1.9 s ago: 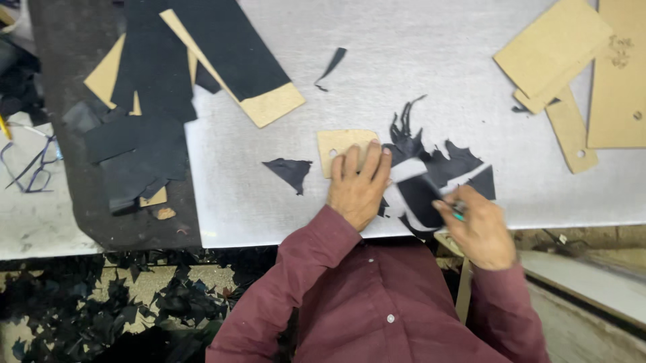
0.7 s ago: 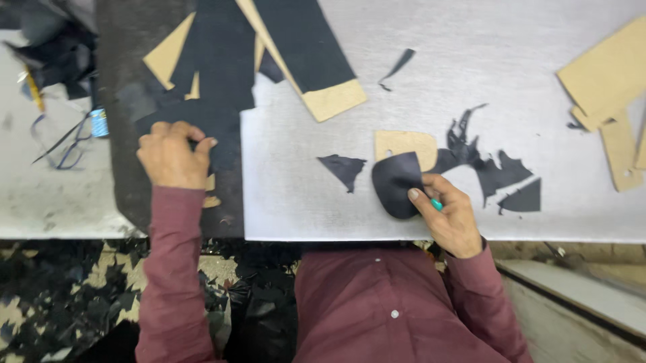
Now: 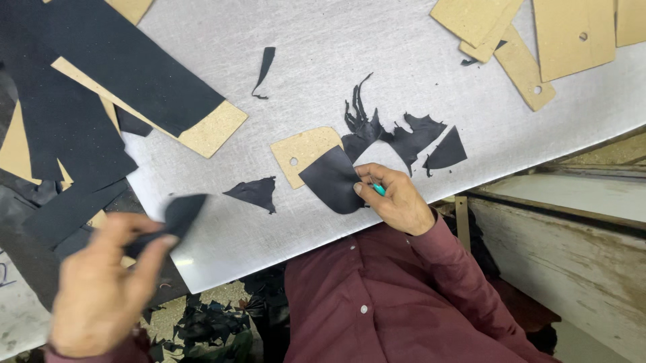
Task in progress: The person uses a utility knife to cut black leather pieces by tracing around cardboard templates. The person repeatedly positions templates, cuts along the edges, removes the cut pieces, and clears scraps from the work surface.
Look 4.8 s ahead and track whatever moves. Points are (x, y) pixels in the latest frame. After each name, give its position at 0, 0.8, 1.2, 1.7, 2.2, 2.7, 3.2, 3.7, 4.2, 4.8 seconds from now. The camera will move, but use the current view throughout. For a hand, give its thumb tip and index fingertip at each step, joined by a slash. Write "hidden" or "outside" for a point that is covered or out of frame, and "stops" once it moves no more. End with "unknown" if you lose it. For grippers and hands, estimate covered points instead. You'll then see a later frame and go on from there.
teal utility knife: (376, 188) (375, 187) (363, 205) (333, 213) (331, 211) (332, 213) (343, 226) (336, 209) (491, 186) (465, 175)
rounded black leather piece: (332, 179) (334, 182) (315, 194) (290, 197) (287, 193) (181, 191) (12, 70) (27, 51) stops
rounded black leather piece: (172, 222) (330, 185) (309, 198) (286, 198) (283, 194) (178, 191) (11, 70) (27, 51) stops
rounded cardboard template with hole: (306, 153) (306, 153) (306, 153) (306, 153) (306, 153) (306, 153) (306, 153) (306, 153) (370, 155) (226, 162)
large ragged leather scrap: (386, 134) (386, 134) (386, 134) (386, 134) (386, 134) (386, 134) (386, 134) (386, 134) (386, 134) (438, 164)
left hand: (172, 243)/(159, 233) (312, 190)/(285, 157) (297, 213)/(284, 186) (267, 206)/(268, 195) (266, 206)/(269, 193) (151, 198)/(152, 182) outside (189, 207)/(187, 191) (361, 187)/(348, 152) (237, 176)/(209, 169)
right hand: (357, 188)/(353, 173) (351, 192)/(347, 181) (338, 205)/(331, 194) (308, 214)/(305, 195) (306, 209)/(307, 191) (309, 213)/(310, 204) (318, 222)/(320, 221) (315, 209)/(316, 200) (466, 174)/(480, 153) (446, 172)/(450, 162)

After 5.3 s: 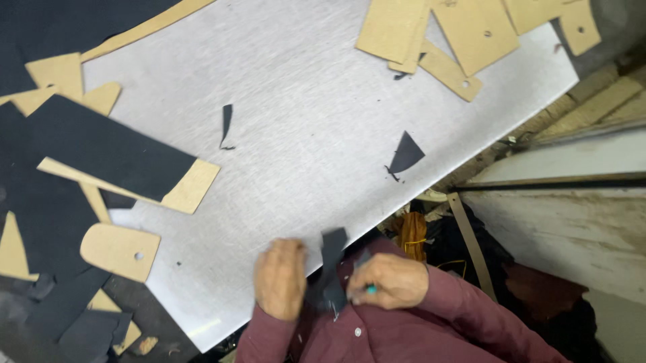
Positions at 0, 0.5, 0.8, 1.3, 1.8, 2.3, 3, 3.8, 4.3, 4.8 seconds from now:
teal utility knife: (369, 289) (426, 158) (423, 165) (487, 58) (423, 79) (474, 11) (435, 201) (435, 288) (536, 298) (569, 356)
wedge-shaped leather scrap: (406, 155) (408, 160) (375, 238) hidden hidden hidden hidden hidden hidden hidden
narrow cardboard template with hole: (449, 71) (449, 71) (449, 71) (443, 30) (449, 3) hidden hidden hidden hidden hidden
stacked small rectangular cardboard templates: (394, 30) (394, 30) (394, 30) (394, 30) (399, 27) outside outside hidden hidden hidden
large labelled cardboard template: (474, 30) (474, 30) (474, 30) outside outside outside (547, 9) hidden hidden hidden
large black leather hide: hidden hidden hidden hidden hidden hidden hidden (553, 301) (602, 332) (587, 355)
left hand: (306, 257)/(304, 250) (294, 176)/(279, 151) (238, 121)/(222, 112) (340, 236)/(336, 229) unknown
right hand: (355, 286)/(348, 282) (415, 154)/(420, 152) (409, 169)/(411, 154) (459, 45)/(470, 22) (387, 80)/(399, 44) outside (425, 175)/(412, 170) (434, 286)/(440, 284) (533, 288)/(551, 301) (583, 348)/(586, 352)

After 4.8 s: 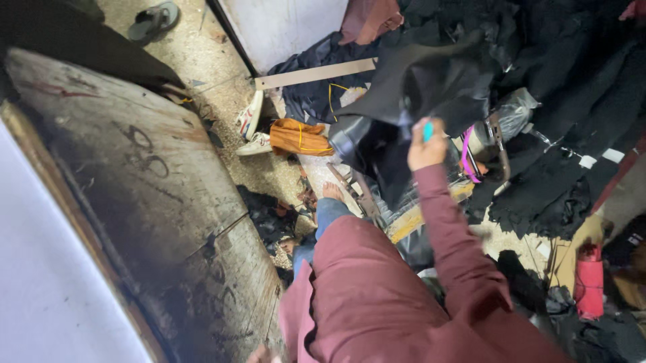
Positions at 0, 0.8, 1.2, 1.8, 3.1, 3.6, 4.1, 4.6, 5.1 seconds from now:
teal utility knife: (427, 131) hidden hidden (225, 154) (247, 68) (258, 66) outside (238, 93) hidden
large black leather hide: (414, 106) (461, 79) outside (99, 172) (115, 132) (111, 102) outside (55, 239) outside
left hand: (279, 333)/(255, 325) (309, 295)/(312, 250) unknown

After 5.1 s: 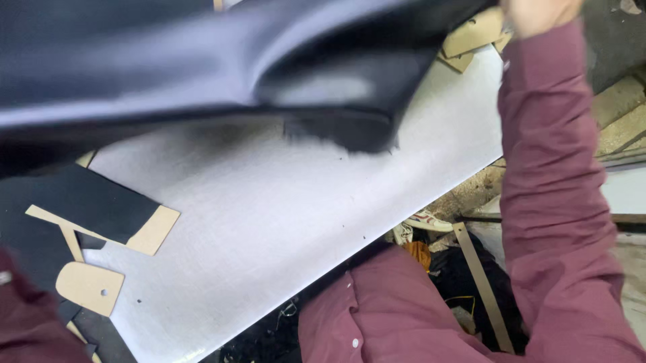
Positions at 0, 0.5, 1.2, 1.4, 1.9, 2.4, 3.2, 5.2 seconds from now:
teal utility knife: hidden hidden (530, 131) (535, 132) (543, 172) (533, 192) (470, 180) (442, 9)
large black leather hide: (252, 66) (320, 171) (309, 159) (316, 160) (307, 189) (307, 189) (298, 187) (293, 189)
left hand: (101, 246)/(91, 241) (204, 300)/(181, 304) (197, 289)/(179, 301) (188, 296)/(177, 306) (178, 343)/(157, 358) (285, 216)/(224, 194) (273, 178)/(222, 144) (103, 211)/(72, 213)

